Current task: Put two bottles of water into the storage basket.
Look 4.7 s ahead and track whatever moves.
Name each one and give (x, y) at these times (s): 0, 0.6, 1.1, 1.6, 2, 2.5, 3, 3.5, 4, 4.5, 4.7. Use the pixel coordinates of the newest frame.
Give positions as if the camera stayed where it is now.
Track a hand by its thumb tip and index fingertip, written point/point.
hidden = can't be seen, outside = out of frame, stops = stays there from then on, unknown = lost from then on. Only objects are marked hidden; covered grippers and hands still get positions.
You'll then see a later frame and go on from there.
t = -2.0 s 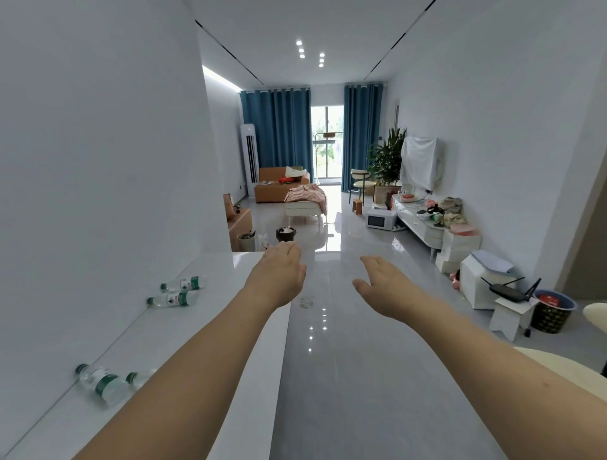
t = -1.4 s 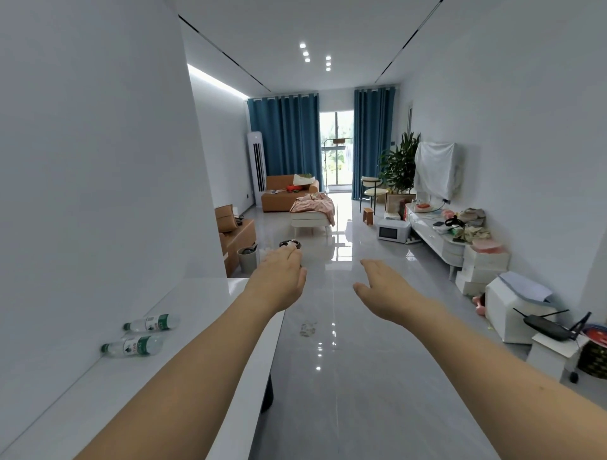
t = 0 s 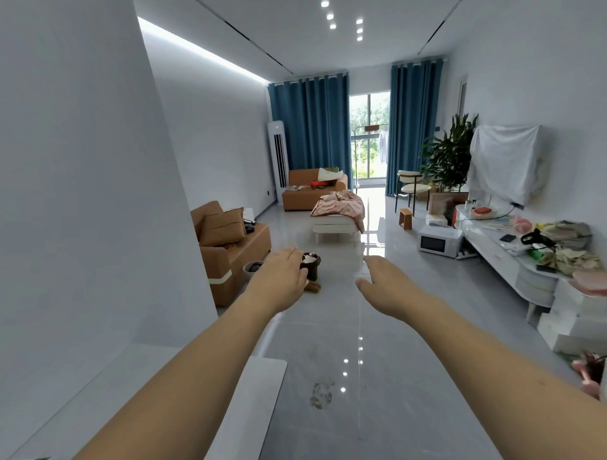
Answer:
left hand: (306, 266)/(301, 252) (261, 234)/(257, 225) (98, 286)/(83, 279) outside outside outside outside outside outside outside outside
right hand: (359, 277)/(365, 266) (307, 240)/(312, 233) (169, 268)/(168, 255) outside outside outside outside outside outside outside outside

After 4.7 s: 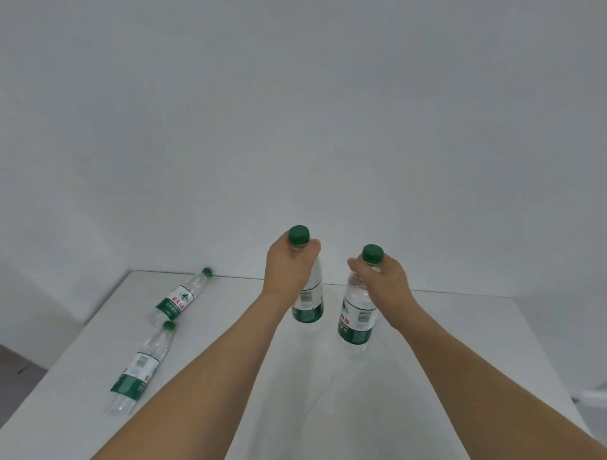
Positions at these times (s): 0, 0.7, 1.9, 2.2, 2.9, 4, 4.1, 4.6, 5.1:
clear water bottle with green cap and label: (306, 285) outside hidden hidden hidden hidden hidden outside outside
clear water bottle with green cap and label: (360, 304) outside hidden hidden hidden outside outside outside outside
left hand: (314, 242)/(307, 253) outside unknown
right hand: (350, 260)/(355, 271) outside unknown

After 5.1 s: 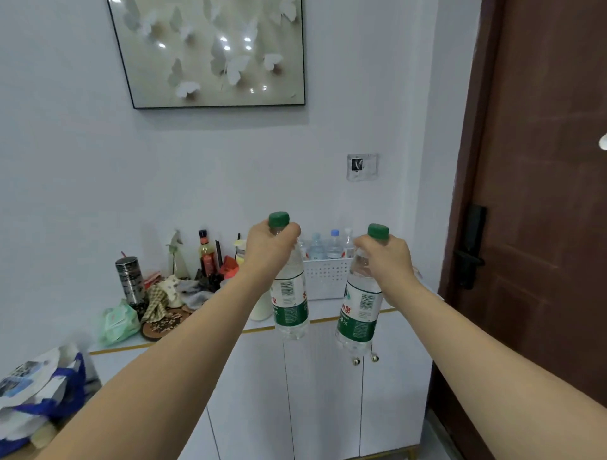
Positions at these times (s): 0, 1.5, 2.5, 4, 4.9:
clear water bottle with green cap and label: (287, 282) (300, 234) (302, 256) hidden hidden
clear water bottle with green cap and label: (361, 293) (326, 233) (317, 254) hidden hidden
left hand: (295, 229)/(294, 237) (301, 209)/(298, 214) (306, 244)/(303, 242) (508, 225)/(515, 219) unknown
right hand: (354, 240)/(355, 243) (317, 207)/(321, 211) (309, 243)/(314, 242) (540, 245)/(573, 243) unknown

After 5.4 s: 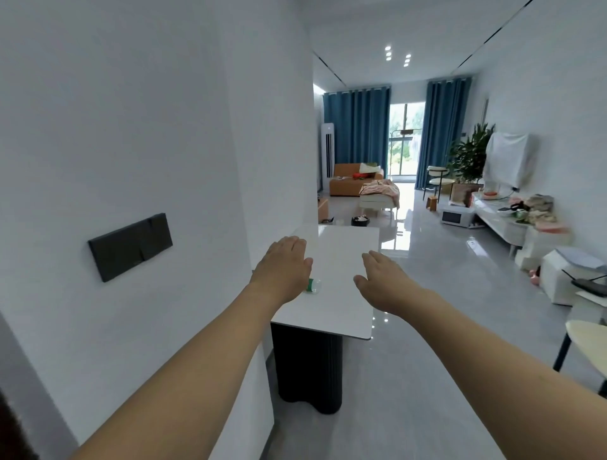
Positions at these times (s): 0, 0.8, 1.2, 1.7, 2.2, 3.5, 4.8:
left hand: (308, 256)/(301, 238) (337, 210)/(333, 202) (361, 201)/(357, 196) (388, 187)/(385, 188) (398, 180)/(394, 177) (328, 181)/(320, 179) (272, 236)/(262, 240)
right hand: (359, 274)/(366, 263) (378, 222)/(384, 214) (397, 209)/(402, 203) (424, 190)/(427, 184) (423, 184)/(426, 179) (347, 179)/(343, 179) (292, 235)/(290, 239)

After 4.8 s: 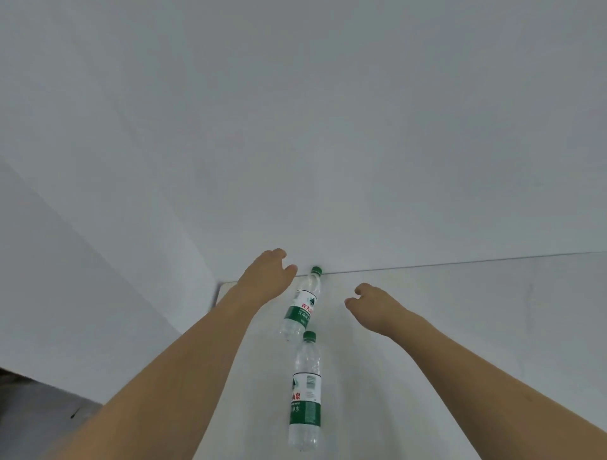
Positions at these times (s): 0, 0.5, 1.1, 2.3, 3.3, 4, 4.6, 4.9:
clear water bottle with green cap and label: (303, 304) (306, 305) (303, 308) (235, 351) hidden hidden hidden hidden
clear water bottle with green cap and label: (305, 392) (307, 389) (309, 394) (310, 359) hidden hidden hidden hidden
left hand: (293, 264)/(283, 251) (325, 289)/(311, 289) (319, 290)/(308, 287) (224, 276)/(219, 293) unknown
right hand: (354, 299)/(358, 300) (302, 337)/(314, 348) (303, 341)/(311, 355) (282, 269)/(291, 272) unknown

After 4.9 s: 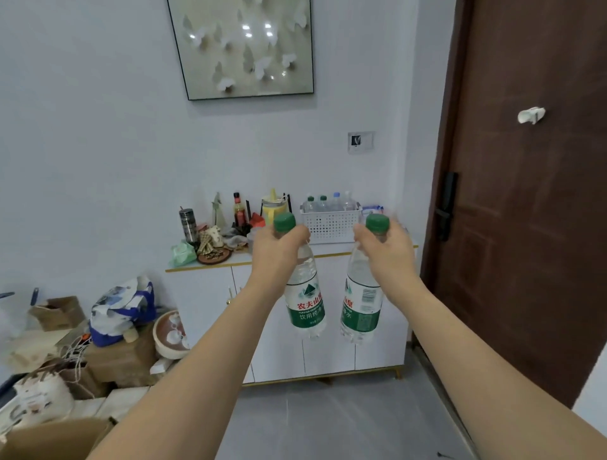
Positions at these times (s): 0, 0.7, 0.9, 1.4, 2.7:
clear water bottle with green cap and label: (302, 283) (309, 210) (315, 198) (329, 172) (338, 208)
clear water bottle with green cap and label: (364, 285) (349, 210) (349, 196) (354, 171) (350, 208)
left hand: (306, 234)/(306, 236) (311, 182)/(309, 188) (315, 173)/(314, 179) (329, 152)/(327, 153) (341, 198)/(338, 195)
right hand: (357, 222)/(359, 222) (348, 175)/(351, 178) (350, 164)/(353, 167) (357, 148)/(360, 151) (346, 199)/(348, 199)

